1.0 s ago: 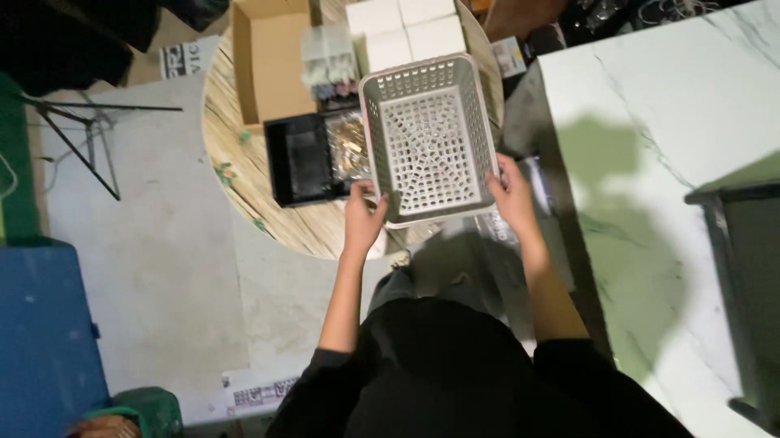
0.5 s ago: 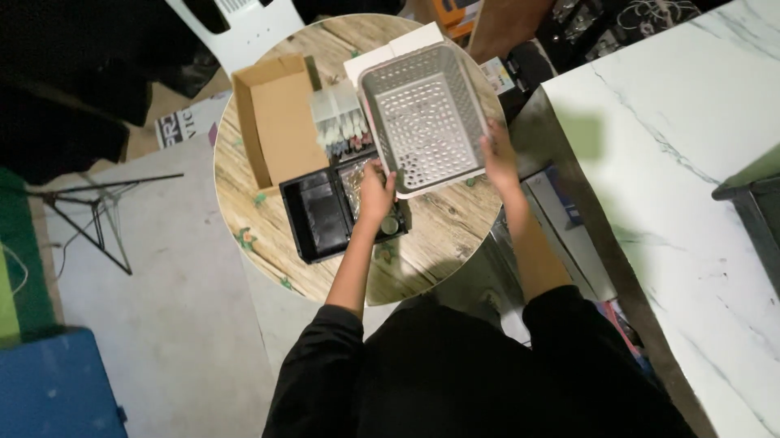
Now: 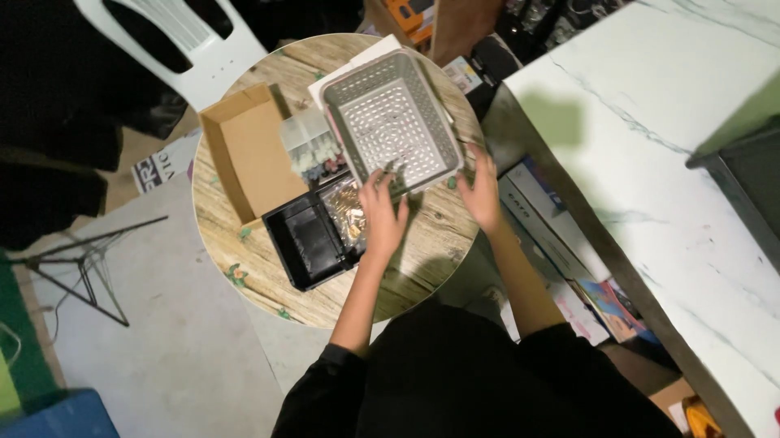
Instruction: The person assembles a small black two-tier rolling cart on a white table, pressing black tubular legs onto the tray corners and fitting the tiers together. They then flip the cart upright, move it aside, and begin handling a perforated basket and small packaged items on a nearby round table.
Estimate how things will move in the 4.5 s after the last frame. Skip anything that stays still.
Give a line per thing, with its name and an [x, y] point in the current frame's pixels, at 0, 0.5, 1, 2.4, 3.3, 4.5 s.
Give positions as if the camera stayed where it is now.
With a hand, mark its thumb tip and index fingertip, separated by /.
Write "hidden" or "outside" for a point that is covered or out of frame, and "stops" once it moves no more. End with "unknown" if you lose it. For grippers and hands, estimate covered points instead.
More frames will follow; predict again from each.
gray perforated plastic basket: [391, 125] [346, 138] stops
black tiered cart: [746, 192] [746, 192] [746, 192] outside outside outside
left hand: [404, 198]/[389, 174] [545, 217]/[558, 197] [674, 199]/[660, 167] [758, 21]/outside outside outside
right hand: [459, 172]/[474, 141] [581, 223]/[610, 197] outside outside outside outside

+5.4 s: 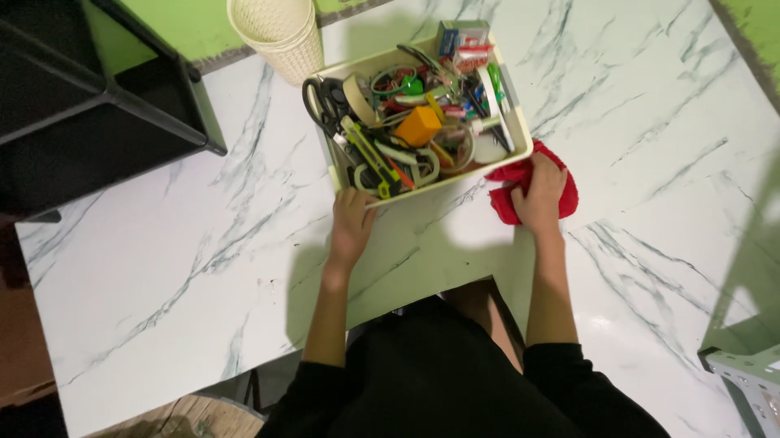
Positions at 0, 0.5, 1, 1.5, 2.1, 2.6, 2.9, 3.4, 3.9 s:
gray perforated plastic basket: outside outside outside outside outside outside [148, 417] [260, 268] [286, 261]
cream tray of tools and stationery: [417, 119] [410, 144] outside stops
red cloth: [535, 185] [565, 181] stops
left hand: [377, 206]/[373, 203] [369, 242]/[368, 235] [346, 272]/[341, 259] [271, 422]/[260, 414] outside outside outside [247, 359]/[238, 353] [266, 349]/[254, 344]
right hand: [519, 185]/[529, 156] [512, 176]/[509, 155] [370, 276]/[346, 253] [286, 428]/[251, 417] outside outside/[180, 437] [214, 393]/[212, 386] [330, 287]/[337, 278] [322, 318]/[303, 292]

